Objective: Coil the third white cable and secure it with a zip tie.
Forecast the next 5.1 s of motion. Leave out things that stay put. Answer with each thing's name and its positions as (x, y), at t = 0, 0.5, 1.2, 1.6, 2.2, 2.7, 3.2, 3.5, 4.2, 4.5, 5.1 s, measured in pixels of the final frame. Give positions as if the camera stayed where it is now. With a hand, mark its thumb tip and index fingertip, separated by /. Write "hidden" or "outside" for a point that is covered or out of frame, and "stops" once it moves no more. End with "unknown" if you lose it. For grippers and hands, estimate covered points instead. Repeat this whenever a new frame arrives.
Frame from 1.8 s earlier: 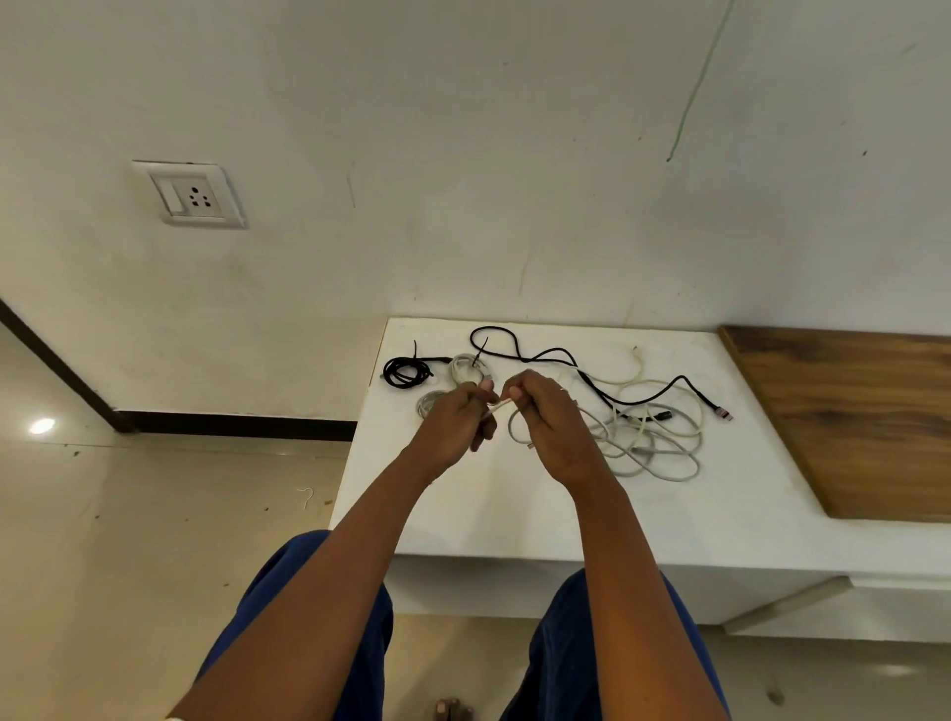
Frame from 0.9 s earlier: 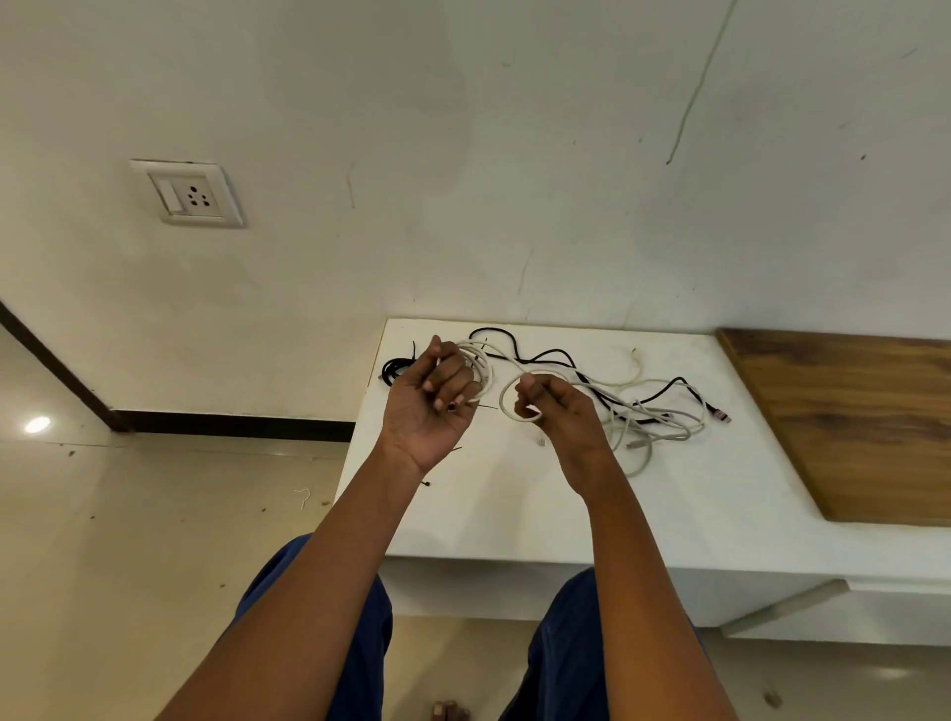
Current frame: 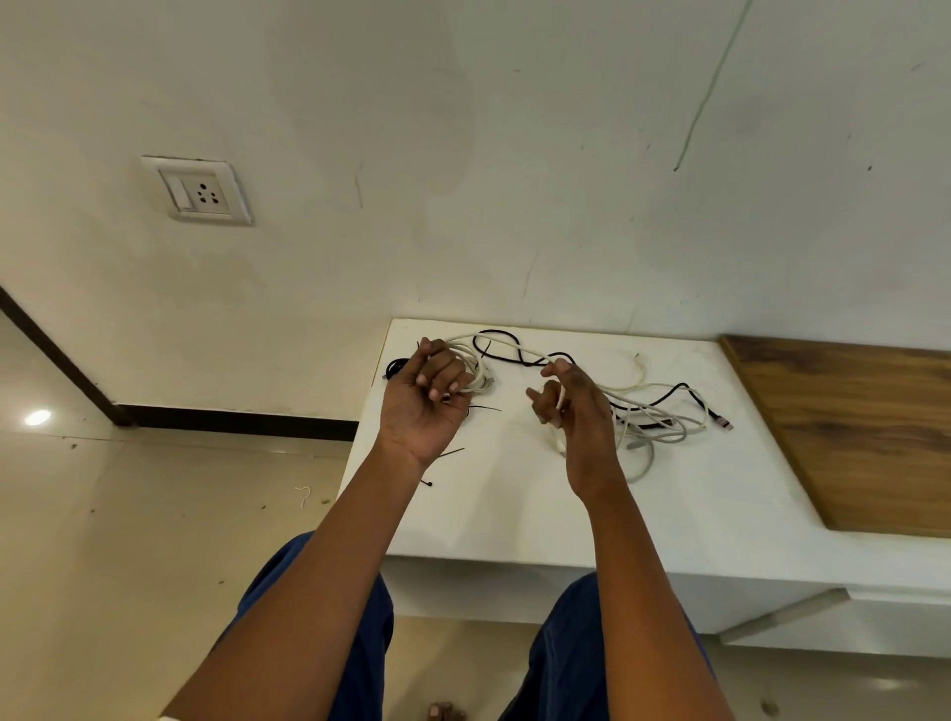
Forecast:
white cable: (473, 367) (414, 364) (503, 409) (499, 403) (460, 384) (476, 396) (483, 399) (480, 394) (470, 379) (455, 387) (460, 382)
grey-white cable: (642, 436) (642, 436) (642, 436) (642, 436) (611, 440) (601, 451) (602, 453) (609, 451) (613, 466) (611, 461) (613, 435)
left hand: (432, 343)/(428, 351) (384, 341)/(389, 340) (500, 387)/(505, 421) (495, 368)/(497, 401) (438, 345)/(448, 369) (475, 371)/(483, 408) (487, 376)/(494, 410) (478, 367)/(489, 400) (446, 338)/(457, 369) (430, 342)/(442, 369) (437, 350)/(451, 378)
right hand: (551, 369)/(539, 382) (517, 393)/(511, 401) (522, 395)/(517, 399) (544, 401)/(535, 409) (601, 343)/(591, 359) (575, 378)/(582, 373) (613, 391)/(617, 399) (576, 432)/(582, 404) (564, 389)/(569, 381) (551, 439)/(556, 416) (570, 422)/(569, 429)

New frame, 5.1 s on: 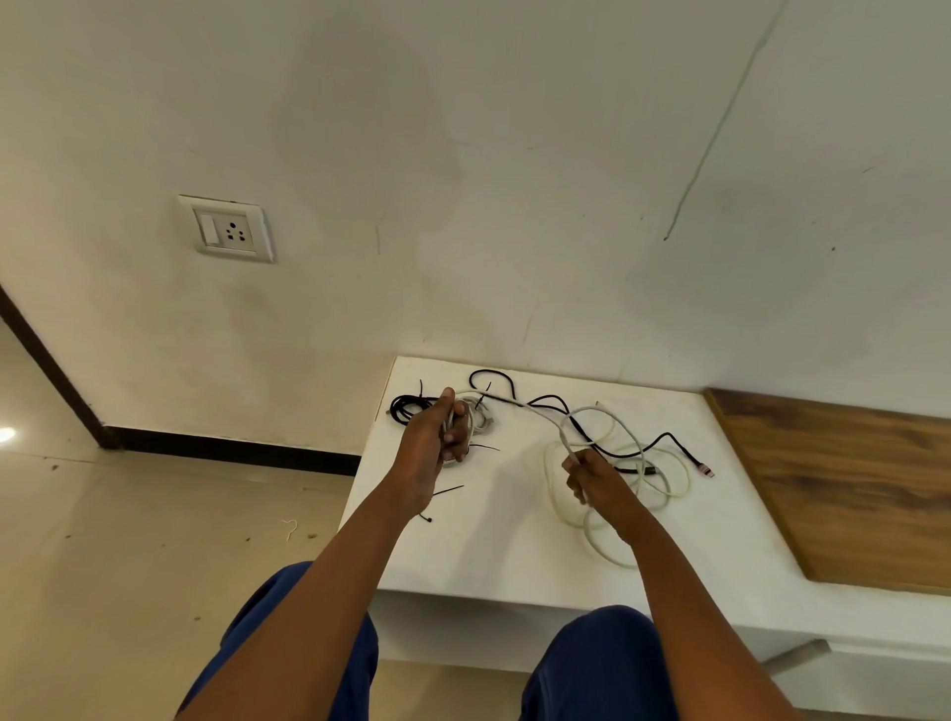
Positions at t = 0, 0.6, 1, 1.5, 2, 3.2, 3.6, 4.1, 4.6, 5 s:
white cable: (467, 421) (472, 422) (476, 425) (486, 441) (440, 416) (490, 470) (495, 450) (486, 441) (491, 443) (509, 446)
left hand: (449, 390)/(461, 417) (458, 397)/(471, 425) (466, 401)/(478, 431) (473, 408)/(475, 433) (410, 380)/(418, 392) (491, 427)/(498, 474) (477, 408)/(481, 440) (474, 414)/(484, 444) (483, 412)/(495, 425) (495, 428)/(489, 453)
right hand: (567, 464)/(565, 471) (574, 461)/(564, 460) (577, 453)/(598, 452) (564, 465)/(583, 469) (543, 481)/(520, 485) (512, 444)/(506, 446) (520, 429)/(490, 436) (502, 442)/(499, 407) (516, 446)/(510, 405) (530, 446)/(542, 410)

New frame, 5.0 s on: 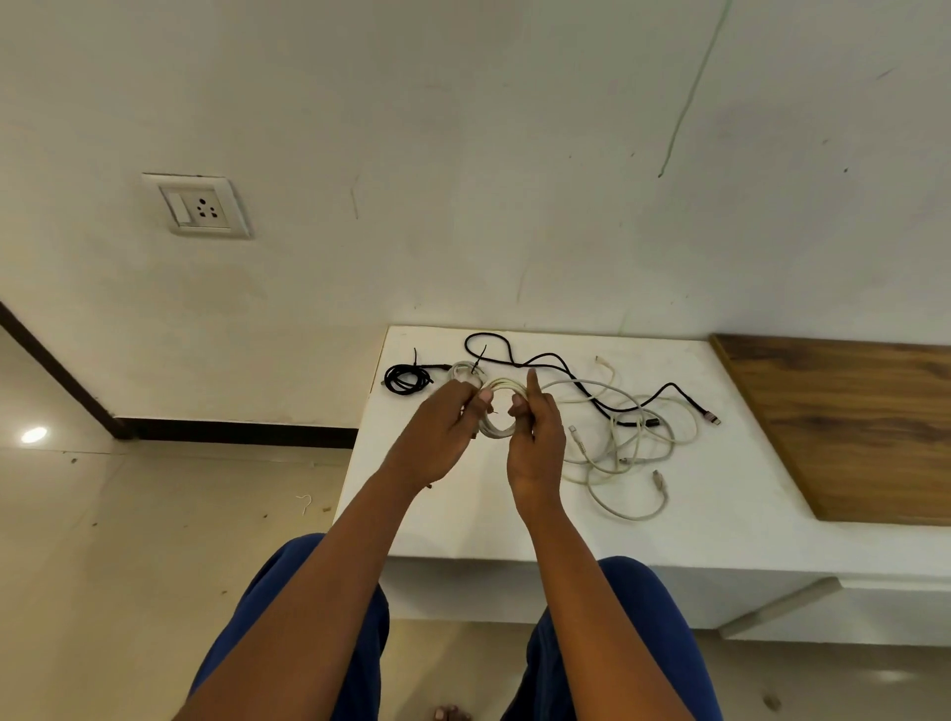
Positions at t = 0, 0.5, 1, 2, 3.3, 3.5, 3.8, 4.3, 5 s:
white cable: (501, 407) (486, 416) (483, 426) (494, 449) (515, 429) (515, 430) (507, 432) (498, 427) (495, 421)
black zip tie: hidden hidden hidden (451, 455) (482, 412) (482, 411) (481, 412) (492, 418) (489, 428)
left hand: (484, 389)/(481, 415) (466, 403)/(472, 417) (468, 408)/(473, 430) (430, 450)/(433, 450) (496, 420)/(495, 424) (495, 432)/(497, 427) (488, 427)/(495, 426) (484, 423)/(486, 435) (491, 418)/(497, 431)
right hand: (523, 406)/(534, 368) (511, 399)/(493, 400) (505, 415)/(495, 393) (505, 425)/(492, 407) (498, 408)/(500, 406) (497, 406)/(498, 407) (494, 406)/(496, 406) (522, 407)/(524, 401) (510, 415)/(493, 401)

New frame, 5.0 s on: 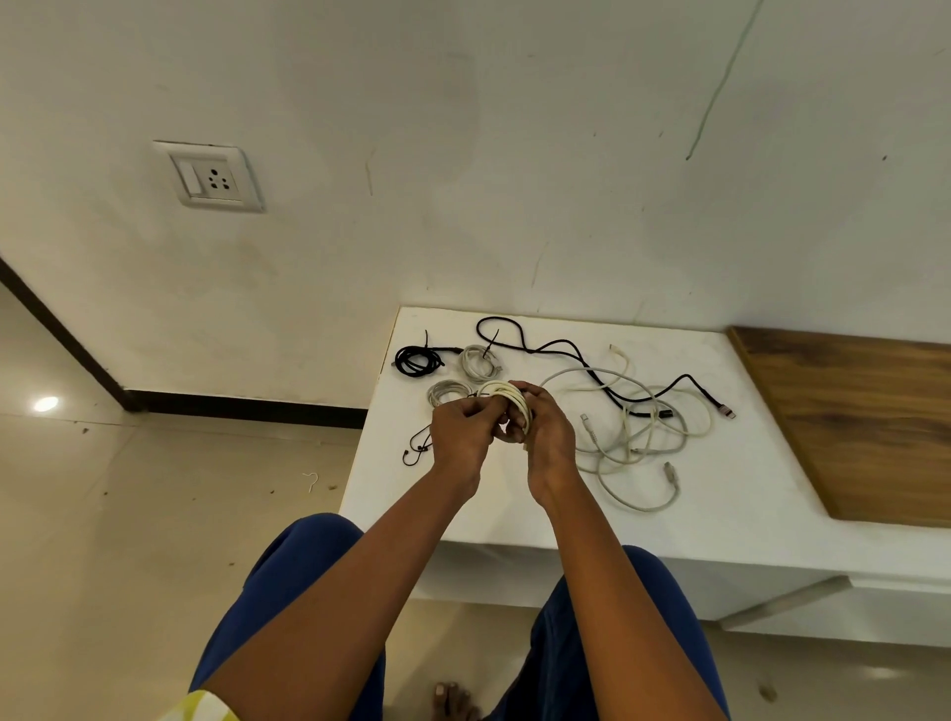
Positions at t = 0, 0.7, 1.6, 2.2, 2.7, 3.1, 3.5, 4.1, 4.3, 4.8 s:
white cable: (508, 407) (528, 410) (512, 423) (514, 422) (514, 423) (513, 422) (512, 423) (507, 417) (502, 412) (500, 412)
black zip tie: (502, 413) (527, 405) (515, 377) (519, 380) (519, 382) (515, 382) (514, 382) (507, 376) (500, 388) (495, 381)
left hand: (504, 403)/(510, 417) (519, 414)/(524, 408) (510, 380)/(509, 371) (513, 386)/(512, 379) (512, 386)/(510, 383) (510, 383)/(506, 384) (508, 382)/(504, 382) (503, 379)/(506, 371) (499, 381)/(505, 377) (487, 367)/(490, 363)
right hand: (523, 401)/(506, 387) (546, 392)/(539, 385) (523, 391)/(510, 395) (523, 386)/(511, 394) (521, 387)/(510, 391) (520, 384)/(510, 386) (522, 385)/(511, 388) (512, 383)/(502, 389) (506, 385)/(497, 391) (506, 382)/(498, 382)

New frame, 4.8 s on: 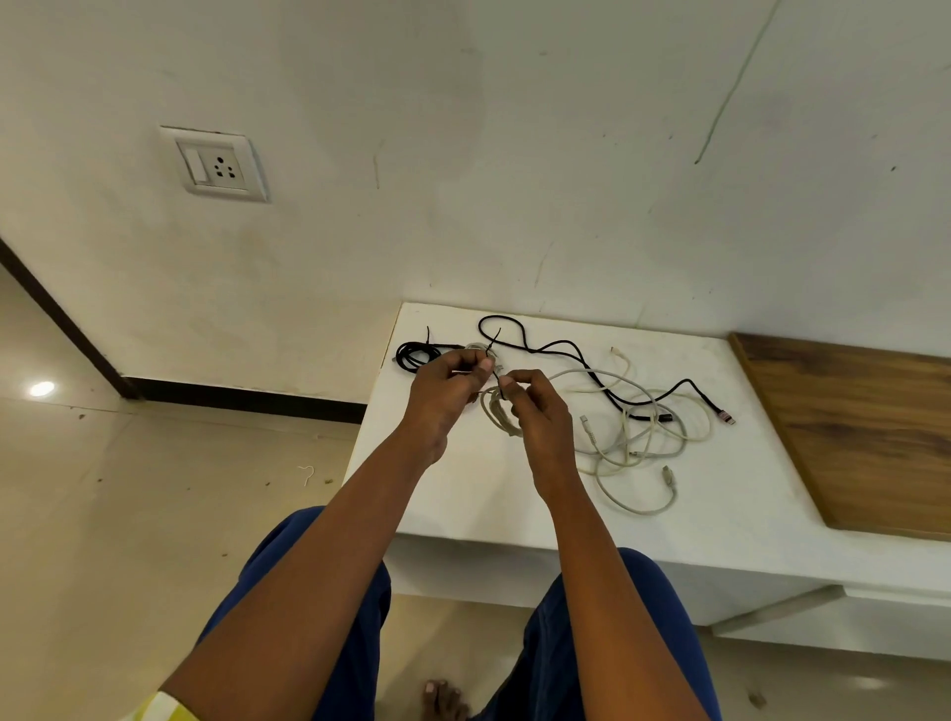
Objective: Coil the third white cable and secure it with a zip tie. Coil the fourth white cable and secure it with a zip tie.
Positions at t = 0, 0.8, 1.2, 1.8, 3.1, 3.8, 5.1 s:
white cable: (501, 410) (505, 428) (497, 432) (492, 436) hidden (496, 436) (496, 436)
black zip tie: (496, 379) (499, 393) (518, 399) (511, 413) hidden hidden (511, 412)
cream-white cable: (643, 424) (643, 424) (643, 424) (643, 424) (588, 409) (557, 377) (526, 394)
left hand: (489, 365)/(492, 360) (494, 381)/(499, 373) (485, 431)/(482, 432) (481, 433)/(463, 418) (548, 395)/(562, 391) (527, 370)/(548, 396) (477, 341)/(489, 349)
right hand: (508, 380)/(500, 380) (509, 398)/(497, 404) (518, 430)/(517, 427) (520, 432)/(516, 439) (601, 397)/(594, 383) (610, 395)/(596, 384) (547, 399)/(545, 414)

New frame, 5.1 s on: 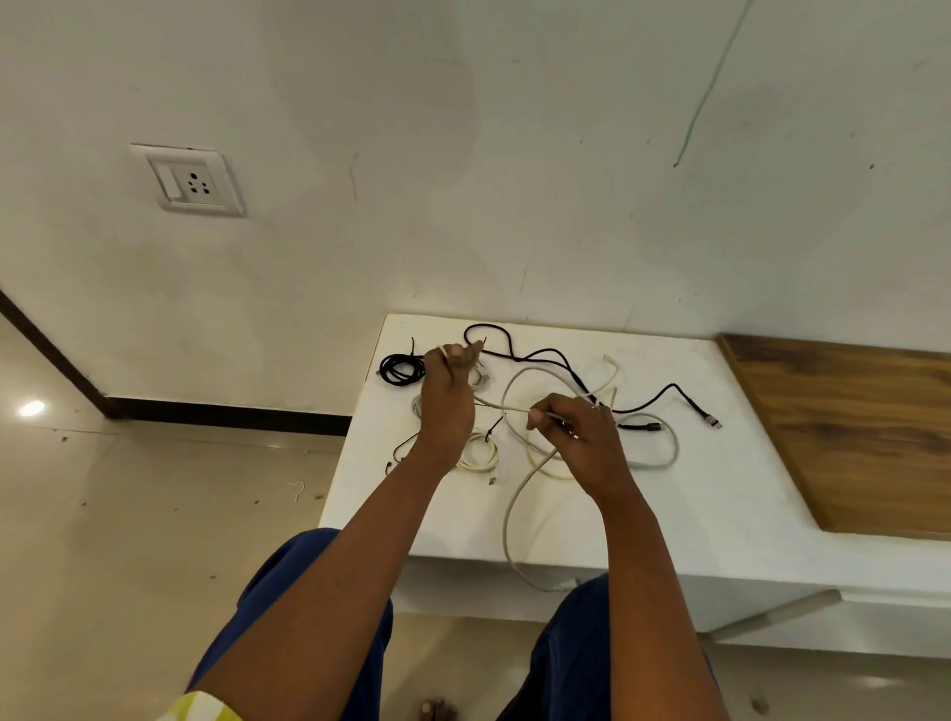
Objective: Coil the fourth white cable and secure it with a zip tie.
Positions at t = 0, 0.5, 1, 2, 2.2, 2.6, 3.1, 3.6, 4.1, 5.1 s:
cream-white cable: (508, 407) (549, 402) (545, 377) (486, 399) (508, 400) (548, 417) (539, 375) (436, 354) (454, 387) (542, 375)
left hand: (458, 354)/(470, 361) (546, 396)/(541, 431) (518, 346)/(519, 365) (428, 360)/(443, 360) (475, 392)/(482, 388) (548, 403)/(551, 447) (513, 348)/(517, 361) (384, 329)/(394, 325) (413, 347)/(434, 349) (518, 342)/(533, 366)
right hand: (530, 411)/(529, 426) (566, 393)/(549, 388) (580, 403)/(569, 388) (554, 401)/(542, 414) (566, 392)/(554, 404) (598, 390)/(585, 386) (573, 392)/(572, 394) (592, 397)/(579, 402) (555, 393)/(540, 403) (590, 369)/(578, 375)

